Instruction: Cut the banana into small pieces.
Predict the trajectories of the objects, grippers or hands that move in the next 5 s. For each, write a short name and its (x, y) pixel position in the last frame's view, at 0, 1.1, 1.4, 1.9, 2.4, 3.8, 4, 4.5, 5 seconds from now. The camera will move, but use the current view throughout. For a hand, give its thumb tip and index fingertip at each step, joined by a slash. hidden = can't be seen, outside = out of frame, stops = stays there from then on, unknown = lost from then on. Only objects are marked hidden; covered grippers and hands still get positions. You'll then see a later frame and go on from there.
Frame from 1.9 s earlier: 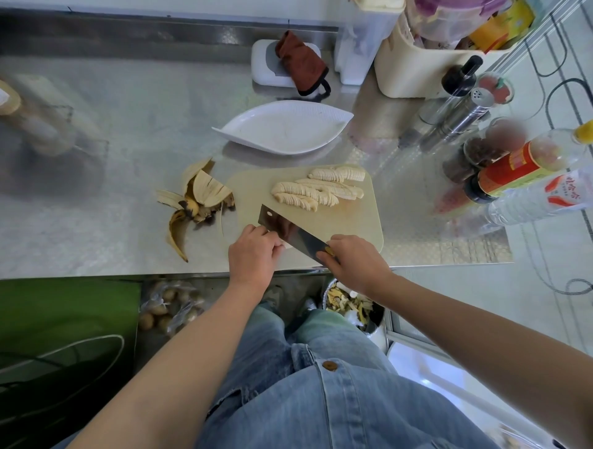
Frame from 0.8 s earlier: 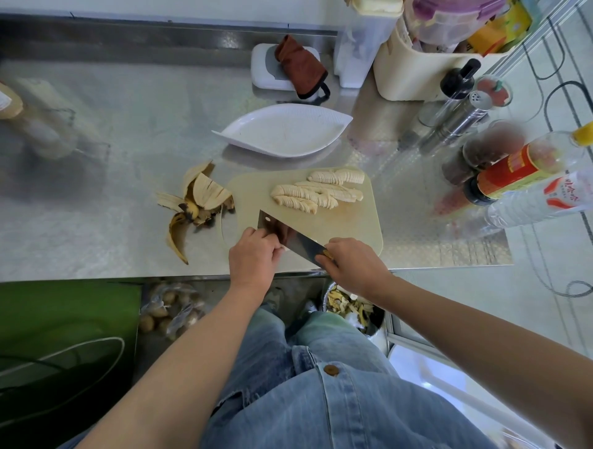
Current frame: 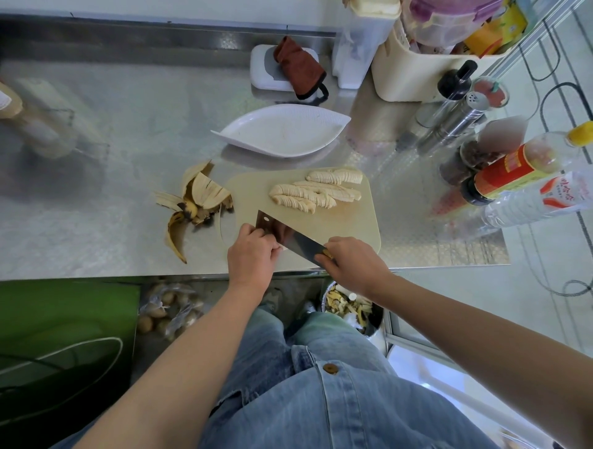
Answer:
steel cleaver with black handle: (296, 242) (321, 255) (314, 241) (337, 221) (328, 231) (308, 165) (285, 151) (279, 140) (292, 144)
short peeled banana piece: (282, 247) (294, 238) (294, 238) (294, 238) (294, 239) (278, 144) (258, 133) (252, 122) (252, 128)
left hand: (278, 250)/(271, 250) (257, 241)/(260, 222) (257, 239)/(260, 218) (274, 247)/(262, 235) (286, 243)/(268, 252) (265, 185)/(261, 169) (256, 162)/(256, 149) (254, 133)/(257, 127) (255, 137)/(259, 132)
right hand: (316, 251)/(326, 260) (335, 252)/(346, 250) (330, 237)/(338, 234) (351, 232)/(367, 234) (344, 242)/(349, 238) (310, 180)/(319, 185) (291, 166)/(294, 170) (283, 151)/(286, 158) (301, 154)/(305, 159)

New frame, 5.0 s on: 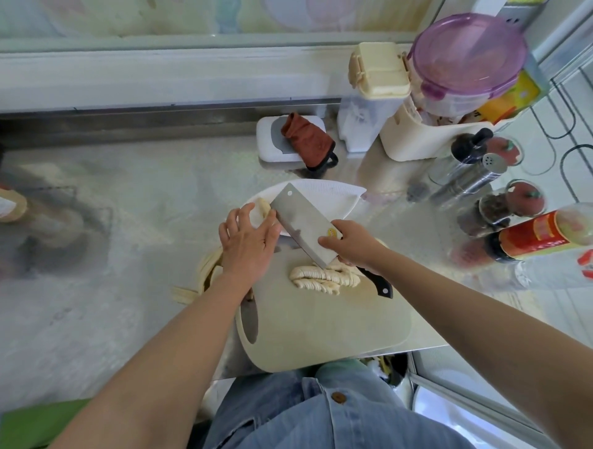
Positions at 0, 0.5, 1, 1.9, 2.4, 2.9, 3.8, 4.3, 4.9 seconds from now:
steel cleaver with black handle: (310, 227) (320, 219) (371, 266) (360, 280) (354, 287) (356, 287) (348, 305) (354, 303) (318, 229)
medium sliced banana strip: (317, 286) (317, 286) (317, 286) (320, 289) (317, 294) (317, 295) (317, 302) (324, 287) (290, 210)
left hand: (272, 223)/(274, 213) (277, 232)/(274, 228) (292, 271)/(286, 264) (302, 295)/(294, 283) (309, 297)/(294, 286) (315, 302)/(293, 289) (316, 314)/(297, 286) (318, 293)/(303, 264) (296, 233)/(296, 217)
right hand: (321, 238)/(325, 240) (332, 229)/(347, 236) (392, 279)/(404, 282) (386, 279)/(390, 278) (373, 295)/(382, 294) (375, 293)/(382, 293) (362, 317)/(369, 317) (361, 311)/(353, 293) (320, 236)/(320, 232)

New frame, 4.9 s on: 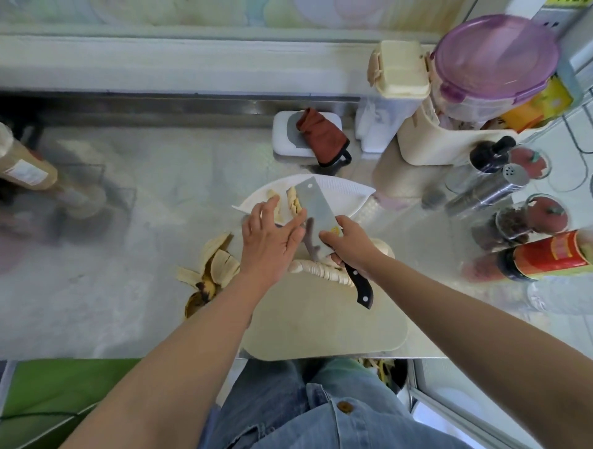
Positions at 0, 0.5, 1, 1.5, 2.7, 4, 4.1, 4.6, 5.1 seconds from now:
steel cleaver with black handle: (322, 224) (319, 220) (319, 214) (343, 211) (369, 261) (368, 271) (368, 273) (366, 271) (357, 274)
medium sliced banana strip: (295, 202) (289, 196) (283, 188) (282, 190) (287, 205) stops
long curved sliced banana strip: (322, 270) (322, 270) (322, 270) (322, 270) (337, 280) (340, 285) (339, 285) (339, 283) (331, 286)
left hand: (297, 225)/(300, 211) (295, 220)/(290, 209) (302, 213)/(293, 191) (295, 215)/(289, 204) (318, 276)/(314, 263) (318, 282)/(313, 271) (316, 286)/(310, 276) (324, 278)/(317, 266) (307, 289)/(307, 284)
right hand: (321, 232)/(324, 228) (324, 230)/(325, 225) (327, 223)/(329, 218) (360, 225)/(356, 219) (390, 275)/(384, 273) (389, 284)/(389, 287) (389, 284)/(389, 288) (387, 283)/(385, 285) (379, 286)/(376, 287)

